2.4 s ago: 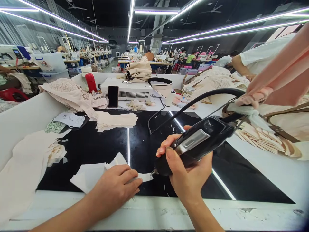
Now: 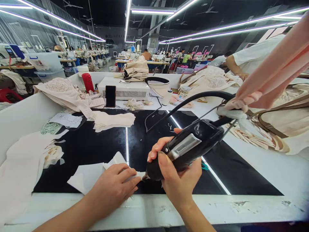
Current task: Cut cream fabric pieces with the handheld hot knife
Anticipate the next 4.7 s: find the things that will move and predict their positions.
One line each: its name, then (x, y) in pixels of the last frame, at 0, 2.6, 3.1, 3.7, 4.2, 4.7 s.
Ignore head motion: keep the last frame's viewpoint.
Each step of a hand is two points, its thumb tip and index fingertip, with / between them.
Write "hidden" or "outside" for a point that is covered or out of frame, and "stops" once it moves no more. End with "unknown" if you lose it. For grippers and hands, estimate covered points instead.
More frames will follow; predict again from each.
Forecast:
black handheld hot knife: (185, 148) (163, 139) (182, 141) (183, 138) (168, 129) (167, 128)
cream fabric piece: (105, 173) hidden (125, 187) (125, 181) stops
right hand: (156, 149)/(176, 132) (138, 142)/(160, 125) (155, 144)/(173, 129) (157, 140)/(171, 133) (144, 135)/(158, 127) (142, 135)/(155, 127)

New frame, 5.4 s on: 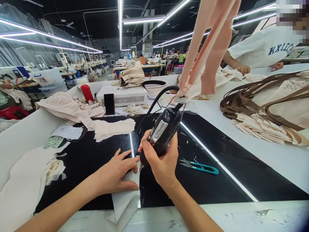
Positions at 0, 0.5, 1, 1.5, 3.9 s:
right hand: (142, 138)/(152, 129) (141, 144)/(153, 136) (142, 147)/(152, 136) (142, 144)/(154, 134) unknown

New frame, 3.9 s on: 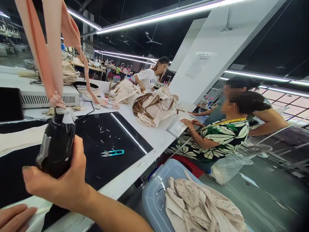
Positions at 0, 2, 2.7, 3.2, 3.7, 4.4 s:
black handheld hot knife: hidden (76, 147) (88, 149) (86, 139) (68, 126) (65, 129)
cream fabric piece: hidden (38, 215) (35, 221) (32, 223) stops

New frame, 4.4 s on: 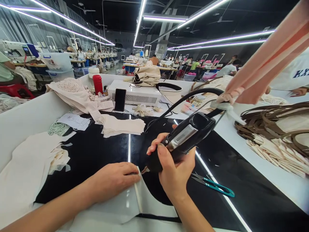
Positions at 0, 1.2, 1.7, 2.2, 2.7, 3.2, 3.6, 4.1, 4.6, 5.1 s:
black handheld hot knife: (181, 140) (203, 154) (195, 153) (225, 167) (257, 191) (243, 184) (243, 186) (235, 180) (219, 172) (215, 164)
cream fabric piece: (129, 203) (131, 199) (130, 200) (135, 199) (126, 191) (127, 186) (126, 186) (125, 185) (126, 185) (131, 192)
left hand: (135, 179)/(140, 180) (139, 189)/(142, 189) (137, 189)/(141, 191) (140, 192)/(145, 193) (142, 201)/(149, 201) (138, 202)/(151, 204) (133, 201)/(149, 204) (132, 201)/(150, 203) (131, 199)/(150, 201) (129, 184)/(139, 184)
right hand: (156, 143)/(170, 136) (163, 150)/(179, 148) (157, 151)/(173, 146) (172, 158)/(194, 151) (183, 175)/(213, 167) (176, 170)/(202, 166) (174, 171)/(204, 168) (170, 167)/(198, 163) (165, 162)/(189, 157) (166, 155)/(185, 150)

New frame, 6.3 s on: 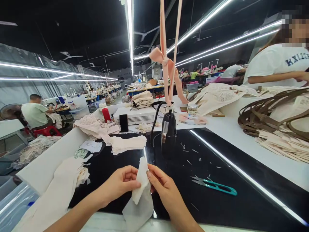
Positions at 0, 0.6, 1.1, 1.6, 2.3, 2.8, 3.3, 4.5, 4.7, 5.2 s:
cream fabric piece: (140, 197) (118, 165) (126, 143) (127, 143) (124, 143) stops
cream fabric piece: (56, 193) (56, 193) (56, 193) (56, 193) (59, 193) (62, 192) (69, 180) (112, 203) (112, 201) (124, 180)
left hand: (144, 181)/(142, 179) (120, 143)/(118, 150) (120, 134)/(119, 136) (119, 137)/(118, 138) (72, 164)/(69, 164) (75, 163)/(72, 162) (89, 165)/(87, 169) (122, 170)/(110, 182) (121, 168)/(110, 181) (130, 194)/(128, 184)
right hand: (145, 169)/(140, 168) (126, 163)/(124, 161) (139, 135)/(141, 134) (142, 139)/(143, 136) unknown

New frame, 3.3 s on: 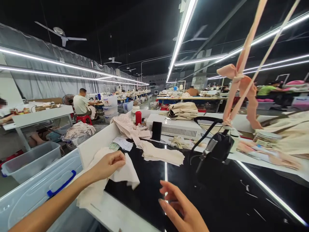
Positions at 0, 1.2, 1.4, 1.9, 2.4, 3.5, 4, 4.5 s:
black handheld hot knife: (216, 152) (216, 152) (216, 152) (216, 152) (216, 152) hidden (251, 202) (242, 200)
cream fabric piece: (116, 169) (151, 212) (150, 209) (159, 193) (158, 195) (157, 202) (157, 198) (157, 198)
left hand: (125, 161)/(121, 164) (160, 181)/(142, 187) (157, 179)/(141, 186) (163, 211)/(159, 199) (158, 218)/(161, 210) outside outside outside
right hand: (160, 193)/(158, 179) (149, 222)/(152, 230) (149, 221)/(156, 231) (170, 182)/(160, 179) (188, 197)/(168, 186) unknown

